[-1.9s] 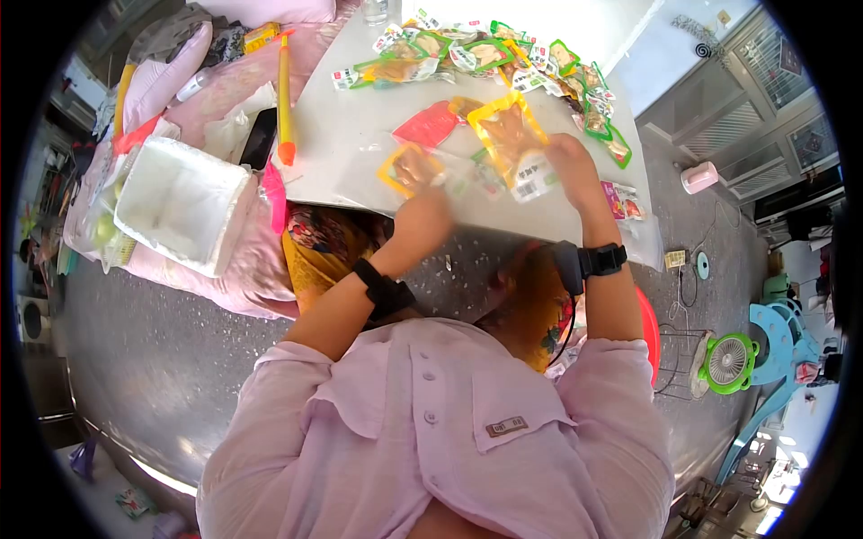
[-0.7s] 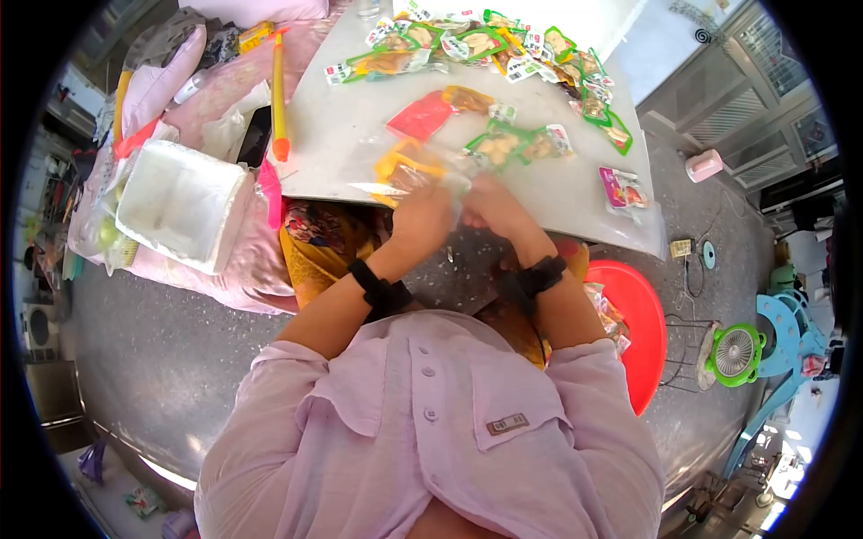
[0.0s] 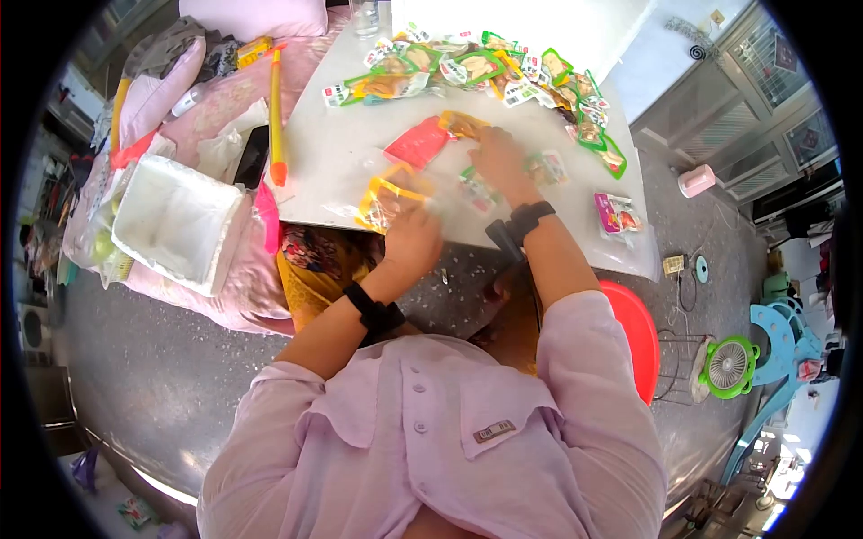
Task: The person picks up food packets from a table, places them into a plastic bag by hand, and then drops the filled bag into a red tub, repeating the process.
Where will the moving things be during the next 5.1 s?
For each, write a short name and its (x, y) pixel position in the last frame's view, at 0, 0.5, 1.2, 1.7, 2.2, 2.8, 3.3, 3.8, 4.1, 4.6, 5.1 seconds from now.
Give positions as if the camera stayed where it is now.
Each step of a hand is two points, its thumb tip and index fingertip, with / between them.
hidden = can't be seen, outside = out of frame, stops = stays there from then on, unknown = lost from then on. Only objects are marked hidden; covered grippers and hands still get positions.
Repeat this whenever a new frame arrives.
clear plastic bag with yellow packets: (401, 197) (392, 197) (388, 196) (388, 197) (392, 196) (396, 201) (410, 210) (419, 215) (426, 220) (429, 220) (492, 290)
yellow food packet: (395, 199) (390, 198) (391, 201) (390, 199) (392, 197) (377, 205) (385, 214) (394, 223) (391, 224) hidden hidden
yellow food packet: (465, 127) (465, 109) (469, 231) (495, 256) (487, 246) (445, 221) (442, 214) (446, 219) (445, 221) (465, 238) (563, 323)
left hand: (436, 231)/(431, 227) (433, 235)/(428, 233) (443, 234)/(447, 227) (439, 225)/(437, 222) (425, 229)/(420, 229) (433, 240)/(433, 235) (444, 251)/(444, 245) (461, 264)/(465, 255) (448, 284)/(459, 264) (427, 258)/(434, 248) (470, 281)/(474, 280)
right hand: (480, 148)/(485, 137) (498, 120)/(499, 117) (481, 236)/(472, 222) (527, 252)/(520, 244) (516, 247)/(511, 240) (459, 240)/(451, 237) (454, 237)/(445, 238) (467, 242)/(461, 246) (497, 238)/(495, 231) (503, 231)/(499, 225) (576, 299)/(573, 298)

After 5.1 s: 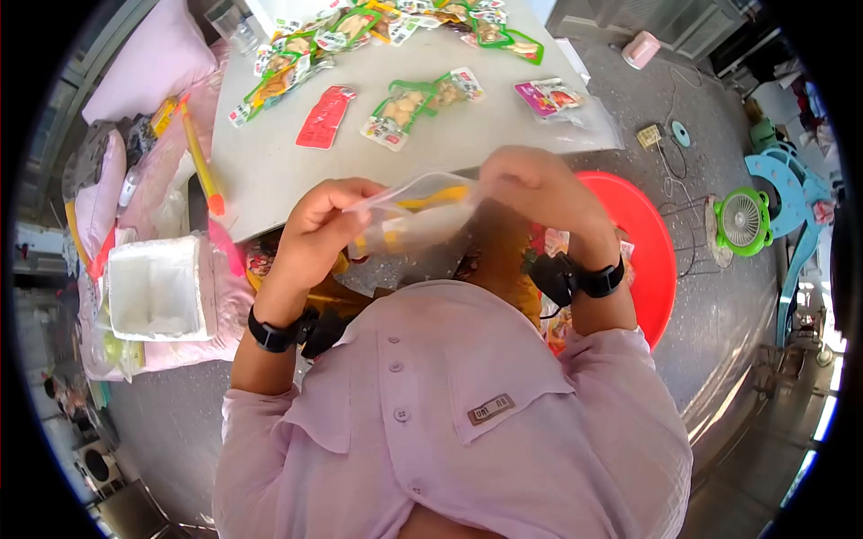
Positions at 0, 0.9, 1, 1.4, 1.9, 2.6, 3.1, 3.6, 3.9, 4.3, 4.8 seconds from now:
clear plastic bag with yellow packets: (415, 216) (587, 218) (624, 220) (582, 258) (580, 235) hidden hidden hidden hidden hidden hidden
empty clear plastic bag: hidden hidden hidden hidden hidden hidden hidden hidden (171, 219) (300, 194) (319, 180)
left hand: (362, 214)/(364, 210) (397, 235)/(401, 235) (390, 244)/(392, 245) (364, 269)/(365, 269) (362, 268)/(364, 267) (287, 242)/(287, 237) (188, 295)/(181, 293) (168, 288)/(169, 291) (191, 227)/(197, 230) (341, 163)/(342, 168) (367, 171)/(360, 169)
right hand: (494, 186)/(492, 187) (630, 230)/(629, 227) (647, 237)/(648, 236) (600, 265)/(599, 268) (633, 238)/(634, 237) (532, 196)/(536, 182) (503, 201)/(506, 188) (506, 201)/(507, 187) (509, 175)/(509, 163) (434, 153)/(434, 137) (371, 156)/(372, 151)

